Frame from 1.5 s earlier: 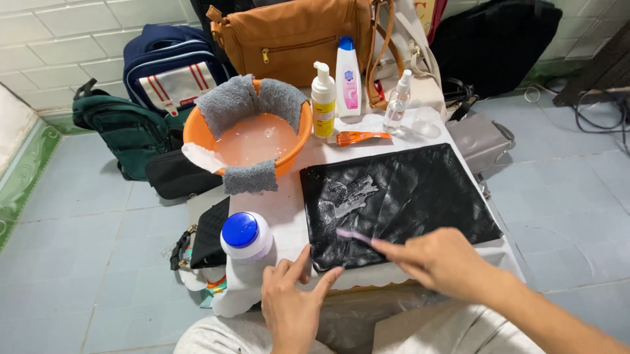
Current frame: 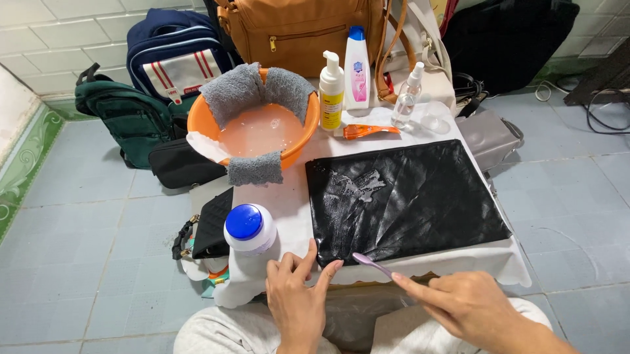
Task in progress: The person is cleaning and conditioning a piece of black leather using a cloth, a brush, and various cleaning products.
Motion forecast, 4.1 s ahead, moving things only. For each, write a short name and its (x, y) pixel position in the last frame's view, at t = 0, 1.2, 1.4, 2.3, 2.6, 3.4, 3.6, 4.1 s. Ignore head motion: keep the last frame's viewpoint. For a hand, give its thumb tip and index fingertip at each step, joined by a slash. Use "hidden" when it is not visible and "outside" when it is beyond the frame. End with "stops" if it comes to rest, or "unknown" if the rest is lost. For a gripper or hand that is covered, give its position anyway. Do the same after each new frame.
purple toothbrush: (380, 267) (378, 172) (335, 188) (364, 191) (352, 189) (446, 157) (383, 175) (428, 170)
right hand: (424, 295)/(398, 267) (394, 201)/(384, 182) (354, 219)/(348, 200) (378, 216)/(369, 187) (364, 223)/(358, 202) (445, 183)/(444, 171) (396, 208)/(391, 181) (433, 199)/(428, 167)

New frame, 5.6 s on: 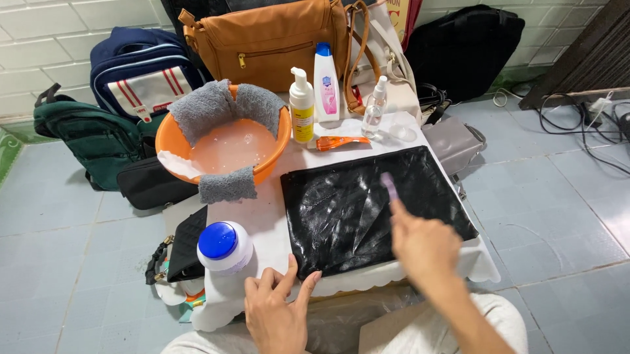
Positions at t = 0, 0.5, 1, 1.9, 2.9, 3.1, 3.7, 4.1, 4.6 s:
purple toothbrush: (392, 192) (451, 189) (439, 190) (457, 209) (401, 256) (476, 249) (425, 254) (393, 258) (318, 276)
left hand: (317, 276)/(298, 263) (317, 276)/(298, 262) (316, 278)/(297, 263) (315, 278)/(298, 264) (314, 278)/(296, 264) (317, 278)/(298, 265) (317, 278)/(299, 264) (315, 279)/(296, 265) (316, 291)/(297, 261)
right hand: (400, 216)/(398, 192) (454, 213)/(455, 208) (448, 217)/(442, 201) (421, 240)/(425, 201) (419, 301)/(412, 278) (473, 290)/(472, 273) (429, 301)/(428, 276) (409, 304)/(402, 286) (343, 323)/(333, 294)

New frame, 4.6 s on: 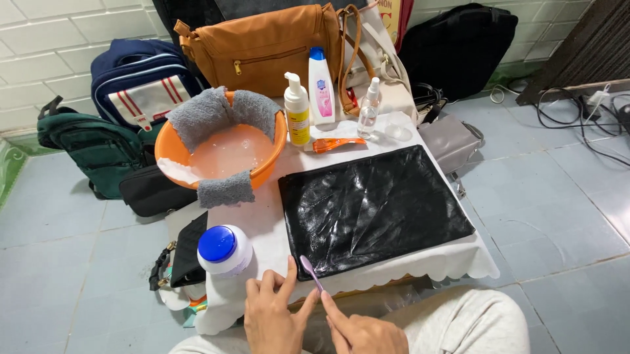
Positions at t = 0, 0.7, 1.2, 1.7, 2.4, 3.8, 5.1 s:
purple toothbrush: (315, 277) (329, 270) (428, 227) (444, 211) (441, 192) (373, 180) (292, 192)
left hand: (314, 292)/(295, 263) (304, 281)/(294, 264) stops
right hand: (341, 322)/(331, 294) (359, 311)/(348, 283) (431, 267)/(430, 244) (445, 243)/(449, 248) (443, 218)/(439, 205) (387, 207)/(385, 188) (313, 222)/(300, 206)

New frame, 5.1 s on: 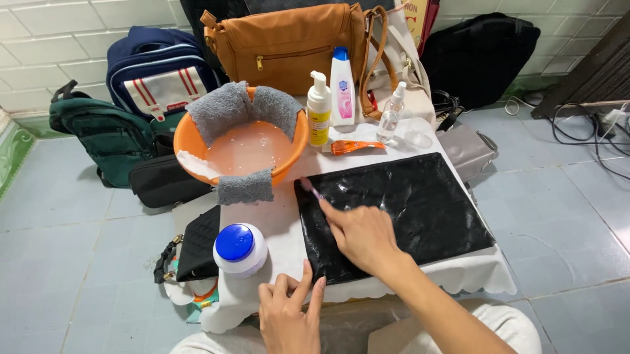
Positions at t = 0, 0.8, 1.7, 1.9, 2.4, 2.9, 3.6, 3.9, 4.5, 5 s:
purple toothbrush: (315, 193) (326, 271) (344, 284) (329, 230) (338, 267) (327, 188) (326, 193) (356, 269) (336, 201) (357, 227)
left hand: (321, 285)/(312, 267) (320, 283)/(297, 261) (322, 289)/(317, 266) stops
right hand: (334, 224)/(322, 207) (367, 293)/(340, 273) (385, 324)/(361, 292) (363, 257)/(343, 234) (381, 299)/(356, 275) (357, 212)/(338, 191) (358, 218)/(340, 203) (398, 289)/(371, 273) (371, 223)/(352, 210) (396, 251)/(372, 233)

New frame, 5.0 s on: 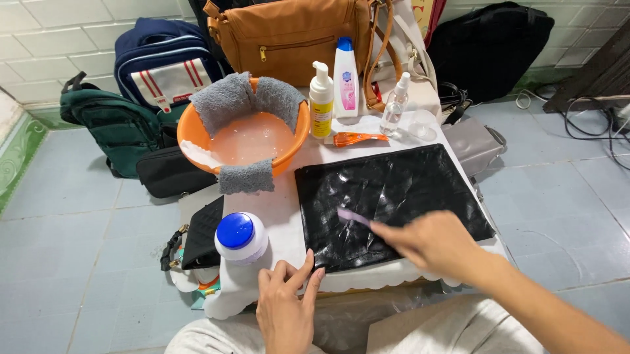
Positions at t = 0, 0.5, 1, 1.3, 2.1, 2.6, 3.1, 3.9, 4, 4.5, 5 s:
purple toothbrush: (359, 218) (351, 220) (370, 173) (366, 165) (359, 173) (391, 255) (369, 171) (410, 160) (409, 161) (419, 162) (425, 174)
right hand: (398, 242)/(374, 225) (390, 247)/(368, 230) (395, 192)/(383, 179) (387, 176)/(379, 170) (382, 183)/(373, 175) (424, 261)/(403, 248) (383, 188)/(380, 180) (419, 175)/(422, 175) (416, 175)/(422, 184) (425, 176)/(433, 189) (438, 193)/(435, 188)

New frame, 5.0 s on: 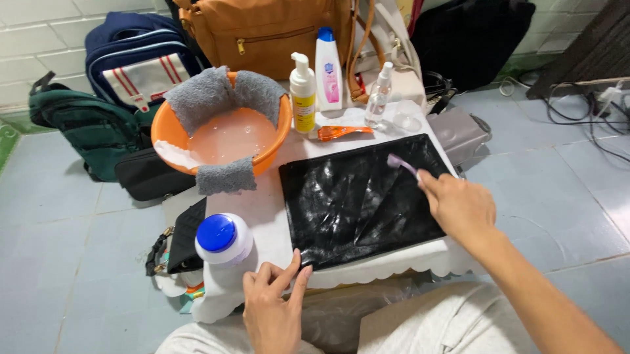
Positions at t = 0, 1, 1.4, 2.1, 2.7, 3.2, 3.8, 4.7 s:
purple toothbrush: (408, 167) (404, 182) (370, 251) (407, 198) (376, 256) (360, 271) (423, 245) (357, 251)
right hand: (420, 187)/(417, 181) (423, 203)/(420, 188) (404, 270)/(390, 243) (433, 235)/(414, 213) (413, 303)/(397, 268) (387, 314)/(379, 285) (433, 295)/(429, 268) (389, 285)/(378, 255)

